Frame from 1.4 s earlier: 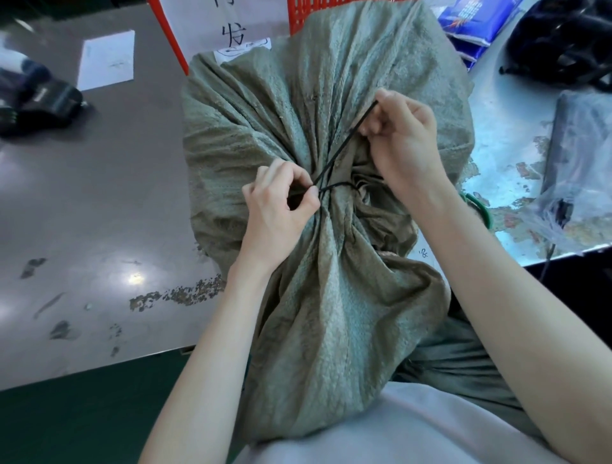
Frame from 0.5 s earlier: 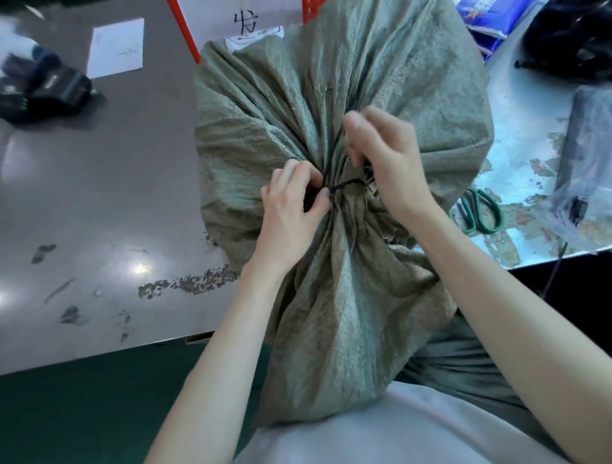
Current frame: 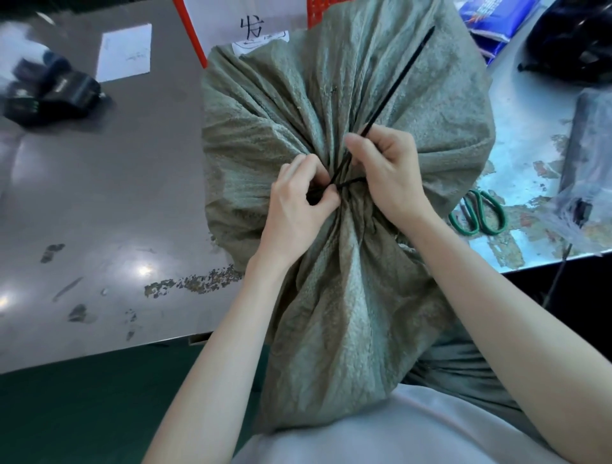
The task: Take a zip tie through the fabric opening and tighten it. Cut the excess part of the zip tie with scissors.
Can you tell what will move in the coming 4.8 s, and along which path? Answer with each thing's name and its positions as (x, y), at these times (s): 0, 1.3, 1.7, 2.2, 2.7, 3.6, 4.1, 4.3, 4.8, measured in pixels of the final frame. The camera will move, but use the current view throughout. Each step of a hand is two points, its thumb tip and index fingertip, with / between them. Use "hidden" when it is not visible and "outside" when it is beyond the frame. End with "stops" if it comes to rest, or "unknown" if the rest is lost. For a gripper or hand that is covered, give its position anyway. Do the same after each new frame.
black zip tie: (347, 165) (304, 193) (305, 197) (304, 198) (304, 200) (305, 206) (295, 206) (296, 207) (292, 200)
green-handled scissors: (475, 203) (475, 203) (464, 204) (468, 202) (484, 206) (404, 228) (357, 256) (362, 266) (364, 277)
left hand: (331, 187)/(322, 189) (304, 188)/(310, 214) (303, 192)/(308, 219) (301, 194)/(306, 216) (299, 195)/(309, 209) (297, 201)/(310, 206) (288, 198)/(303, 206) (288, 197)/(301, 205) (280, 192)/(296, 195)
right hand: (350, 138)/(366, 167) (422, 184)/(415, 200) (465, 210)/(475, 201) (475, 221)/(488, 207) (482, 222)/(480, 218) (378, 271)/(383, 254) (337, 248)/(354, 276) (343, 259)/(352, 287) (353, 260)/(351, 302)

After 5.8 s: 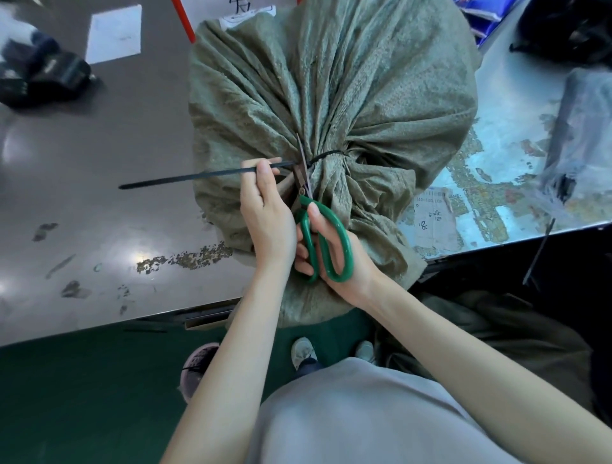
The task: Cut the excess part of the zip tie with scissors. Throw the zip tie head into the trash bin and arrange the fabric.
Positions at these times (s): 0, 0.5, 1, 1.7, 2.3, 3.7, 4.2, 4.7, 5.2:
black zip tie: (273, 166) (277, 167) (277, 170) (278, 169) (326, 152) stops
black zip tie tail: hidden hidden hidden hidden (226, 192) (290, 187) (206, 262) (139, 334) (181, 376)
green-handled scissors: (316, 218) (320, 211) (317, 214) (318, 211) (365, 190) (470, 207) stops
left hand: (259, 167)/(277, 168) (266, 160)/(287, 161) (263, 169)/(280, 169) (260, 171)/(281, 179) (264, 181)/(286, 192) (288, 218)/(306, 213) (184, 313)/(194, 304) (126, 392)/(126, 379) (180, 410)/(182, 417)
right hand: (305, 209)/(299, 237) (311, 203)/(295, 228) (306, 211)/(294, 230) (311, 202)/(302, 236) (347, 188)/(343, 218) (393, 165)/(390, 157) (203, 234)/(203, 251) (127, 325)/(133, 333) (184, 340)/(182, 344)

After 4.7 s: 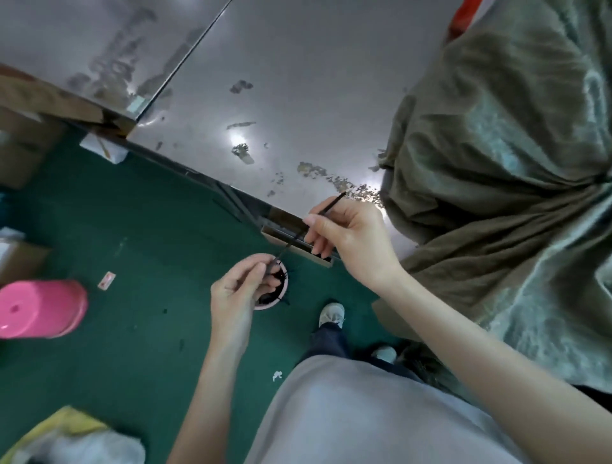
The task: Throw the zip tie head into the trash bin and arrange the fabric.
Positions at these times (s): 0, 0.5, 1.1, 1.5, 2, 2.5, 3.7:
gray-green woven sack: (526, 182) (526, 182) (526, 182) (526, 182) (526, 182) (526, 182) (559, 179)
black zip tie: outside outside outside outside outside outside (540, 178)
black zip tie tail: (304, 230) (276, 275) (258, 286) hidden hidden hidden hidden
left hand: (262, 265)/(270, 256) (257, 297)/(257, 304) (258, 296)/(254, 302) (256, 288)/(261, 287) (268, 227)/(282, 220) (465, 158)/(483, 150) (487, 180)/(444, 134)
right hand: (309, 217)/(309, 227) (299, 250)/(295, 252) (320, 268)/(317, 271) (319, 278)/(315, 279) (301, 229)/(295, 225) (575, 181)/(568, 169) outside

